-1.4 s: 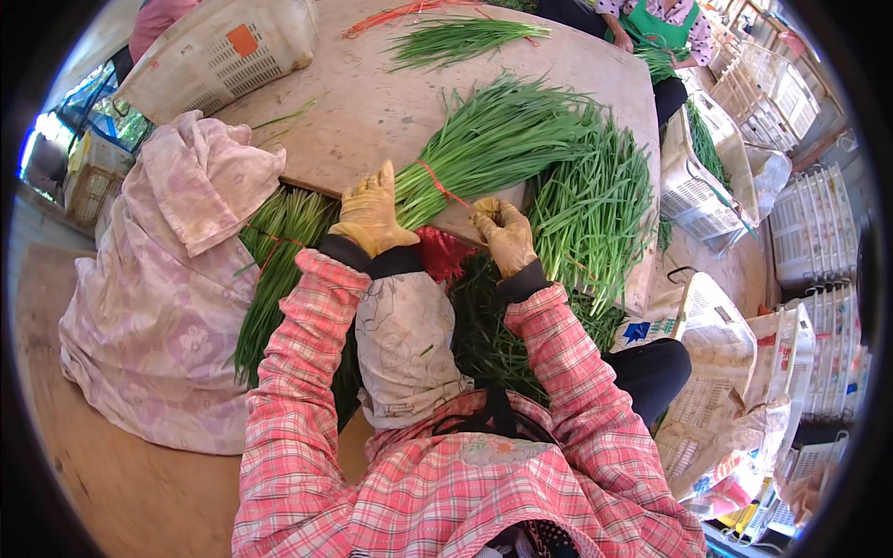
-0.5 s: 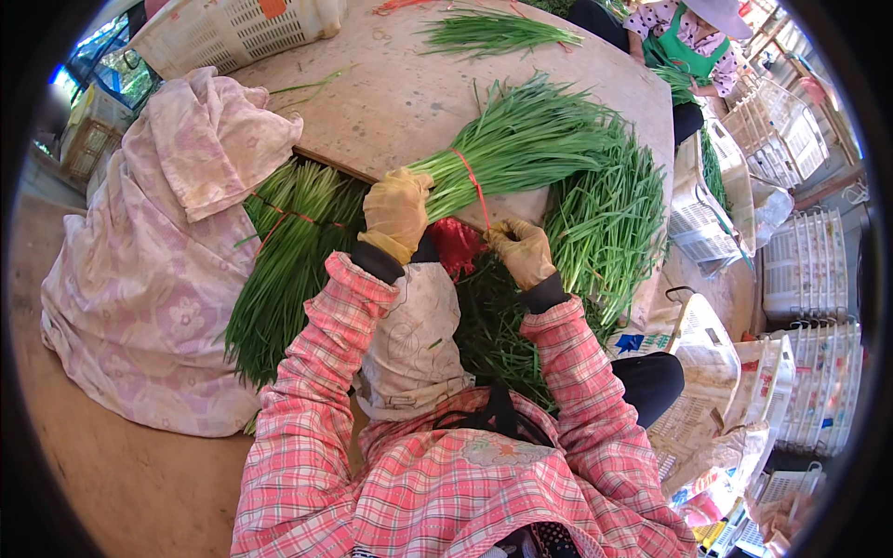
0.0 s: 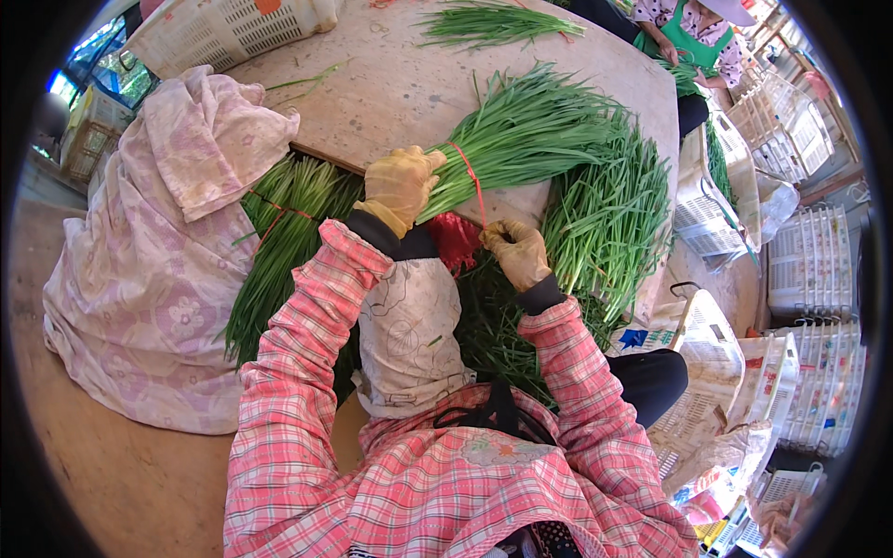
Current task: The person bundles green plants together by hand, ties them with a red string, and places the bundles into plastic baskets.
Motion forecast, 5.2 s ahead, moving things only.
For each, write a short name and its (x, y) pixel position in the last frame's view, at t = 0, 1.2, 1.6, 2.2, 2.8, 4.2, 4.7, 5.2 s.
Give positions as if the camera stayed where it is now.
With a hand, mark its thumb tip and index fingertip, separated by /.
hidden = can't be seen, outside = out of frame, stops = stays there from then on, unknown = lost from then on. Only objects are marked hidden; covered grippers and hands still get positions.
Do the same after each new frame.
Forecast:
left hand: (437, 178)/(441, 162) (429, 168)/(436, 164) (408, 173)/(411, 167) (429, 175)/(435, 168) (429, 169)/(429, 166) (414, 193)/(412, 186) (422, 194)/(416, 193) (427, 195)/(419, 200)
right hand: (486, 235)/(485, 232) (497, 238)/(496, 234) (503, 239)/(501, 237) (504, 242)/(501, 241) (504, 242)/(499, 244) (509, 244)/(507, 247) (488, 253)/(485, 252) (484, 243)/(482, 243)

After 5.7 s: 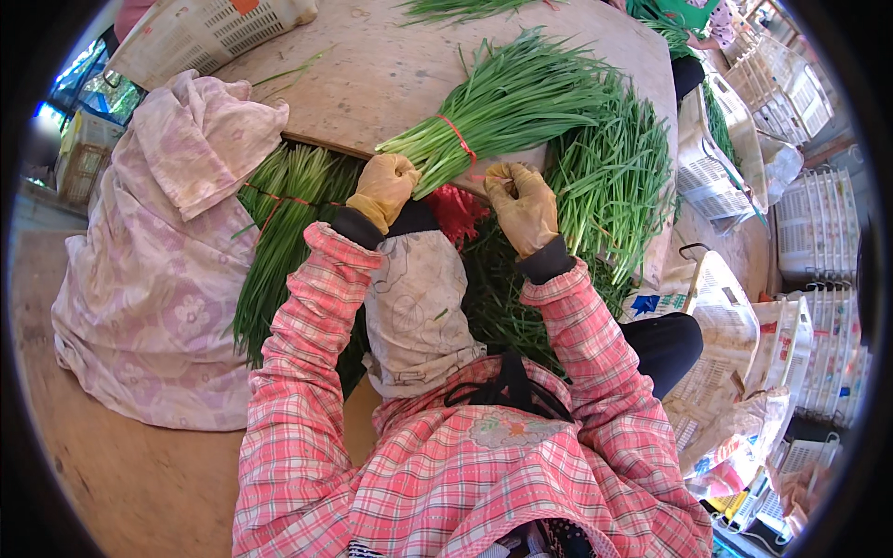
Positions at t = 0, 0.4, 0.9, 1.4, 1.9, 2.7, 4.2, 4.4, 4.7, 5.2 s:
tied bundle of green chives: (497, 109) (495, 108) (492, 109) (493, 111) (493, 106) (506, 101) (496, 106) (463, 185) (460, 283) (482, 281)
red string: (467, 151) (439, 120) (431, 134) (431, 134) (431, 134) (456, 129) hidden (413, 316) (415, 340) (418, 367)
left hand: (418, 173)/(414, 180) (416, 183)/(409, 183) (412, 193)/(400, 176) (416, 187)/(401, 172) (410, 195)/(398, 176) (471, 151)/(435, 104) (430, 165)/(419, 80) (366, 258)/(342, 169) (366, 330)/(339, 280) (401, 327)/(369, 274)
right hand: (487, 183)/(492, 174) (440, 153)/(447, 147) (437, 158)/(443, 159) (407, 198)/(420, 194) (428, 167)/(437, 167) (492, 139)/(482, 144) (500, 129)/(488, 131) (527, 240)/(519, 214) (621, 305)/(626, 287) (487, 366)/(475, 345)

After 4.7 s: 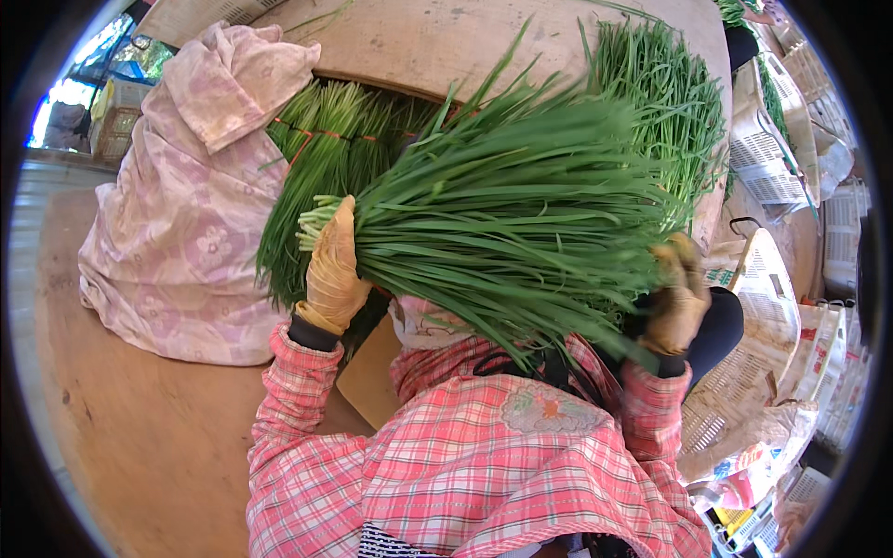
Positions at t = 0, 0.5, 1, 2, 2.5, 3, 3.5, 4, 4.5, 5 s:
tied bundle of green chives: (488, 216) (509, 208) (497, 211) (499, 222) (507, 217) (510, 222) (507, 229) (515, 238) (514, 249) (513, 253)
red string: (405, 239) (417, 284) (372, 238) (384, 232) (431, 246) (418, 247) (424, 245) (456, 252) (439, 255) (439, 255)
left hand: (384, 259)/(357, 200) (420, 258)/(386, 194) (419, 259)/(406, 201) (443, 276)/(421, 208) (480, 295)/(445, 207) (451, 259)/(461, 222) (454, 269)/(470, 223) (495, 316)/(497, 214) (465, 234)/(459, 197) (460, 261)/(462, 194)
right hand: (664, 262)/(671, 243) (503, 303)/(492, 275) (450, 283)/(436, 250) (618, 296)/(612, 294) (530, 252)/(519, 232) (578, 271)/(566, 250) (598, 311)/(600, 308) (535, 319)/(539, 292) (617, 279)/(625, 254) (659, 295)/(658, 284)

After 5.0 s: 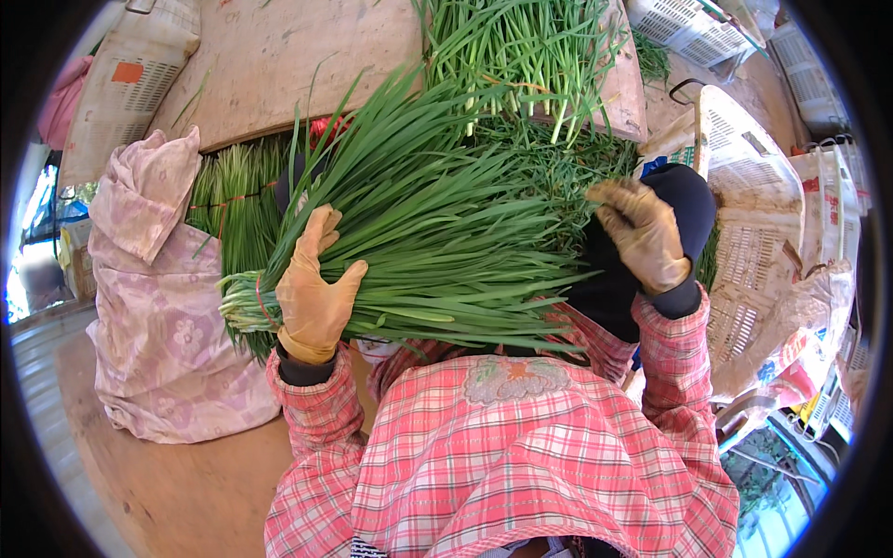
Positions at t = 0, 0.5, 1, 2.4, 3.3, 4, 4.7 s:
tied bundle of green chives: (405, 237) (382, 234) (394, 242) (408, 252) (377, 271) (387, 260) (342, 283)
red string: (260, 296) (258, 303) (259, 305) (260, 295) (248, 308) (280, 282) (297, 293)
left hand: (355, 269)/(323, 208) (365, 254)/(336, 201) (355, 268)/(326, 213) (362, 288)/(333, 232) (293, 332)/(261, 332) (278, 310)/(294, 275) (282, 371)/(297, 360)
right hand: (597, 209)/(590, 197) (439, 310)/(438, 281) (526, 221)/(528, 199) (509, 199)/(513, 180) (545, 271)/(529, 247) (595, 220)/(582, 206) (397, 316)/(337, 245)

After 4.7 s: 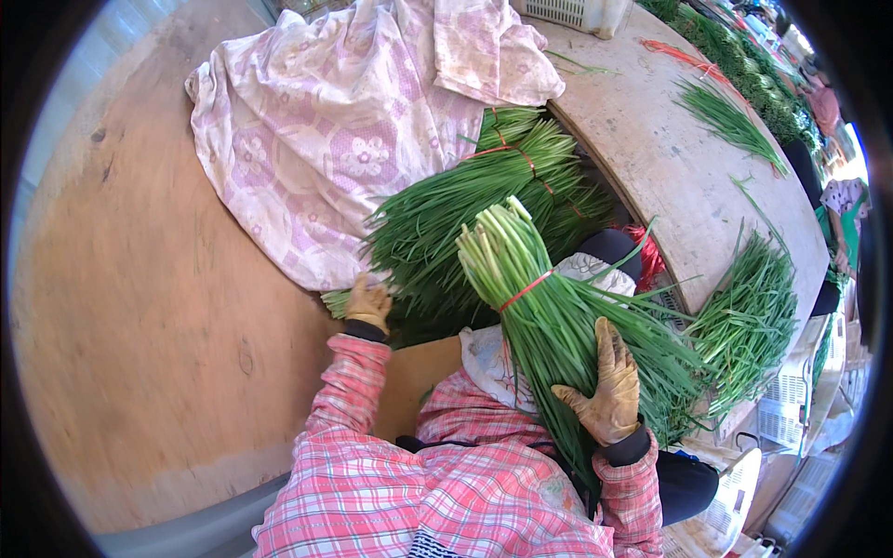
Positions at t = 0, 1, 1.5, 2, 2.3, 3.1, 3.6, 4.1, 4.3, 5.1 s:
tied bundle of green chives: (565, 335) (567, 335) (571, 325) (528, 308) (409, 219) (430, 220) (455, 209) (468, 236) stops
red string: (525, 292) (523, 289) (537, 274) hidden hidden hidden hidden hidden hidden hidden
pink floral cloth: (342, 133) (377, 99) (424, 69) stops
left hand: (356, 270)/(373, 279) (224, 8)/(224, 14) (497, 319)/(520, 286) (453, 299)/(483, 273) (349, 283)/(335, 232) (372, 268)/(347, 216) (421, 255)/(407, 207) (596, 251)/(602, 233) (601, 270)/(606, 262) (604, 261)/(606, 261)
right hand: (560, 391)/(607, 323) (562, 389)/(606, 318) (560, 390)/(601, 320) (573, 376)/(603, 317) (585, 381)/(596, 350) (581, 381)/(589, 365) (579, 393)/(579, 384) (624, 429)/(621, 423) (614, 429)/(612, 432) (623, 287)/(620, 293)

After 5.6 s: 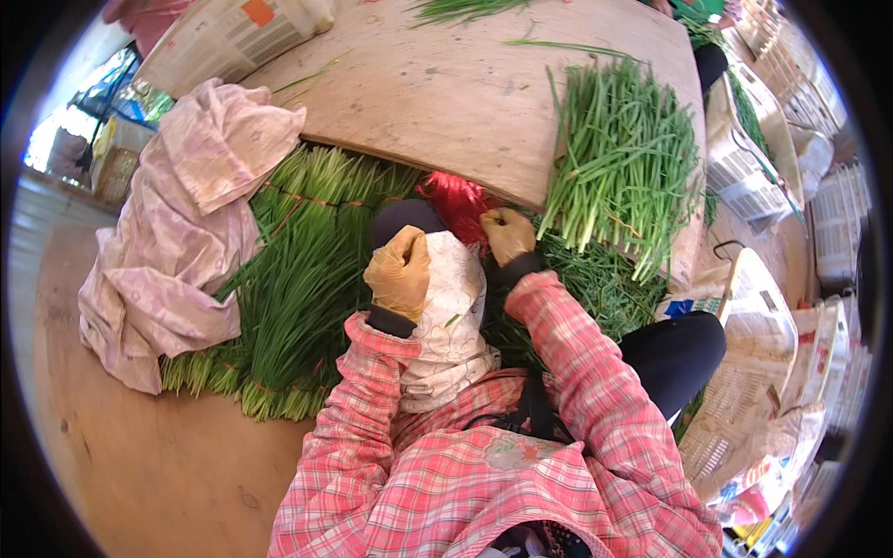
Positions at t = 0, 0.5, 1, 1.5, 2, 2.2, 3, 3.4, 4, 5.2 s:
red string: hidden (468, 234) (491, 279) (449, 163) (466, 107) (473, 124) (456, 111) stops
left hand: (419, 237)/(421, 238) (427, 236)/(427, 236) (443, 270)/(472, 275) (440, 192)/(456, 206) (432, 101)/(430, 93) (457, 128)/(454, 108) (587, 209)/(560, 160) (555, 171)/(556, 171) (596, 201)/(601, 181) (586, 193)/(583, 170)
right hand: (484, 215)/(489, 214) (484, 293)/(479, 295) (504, 294)/(494, 299) (468, 288)/(459, 277) (558, 308)/(551, 298) (572, 317)/(564, 308) (633, 227)/(666, 215) (660, 221)/(673, 217) (610, 194)/(622, 181) (672, 229)/(676, 212)

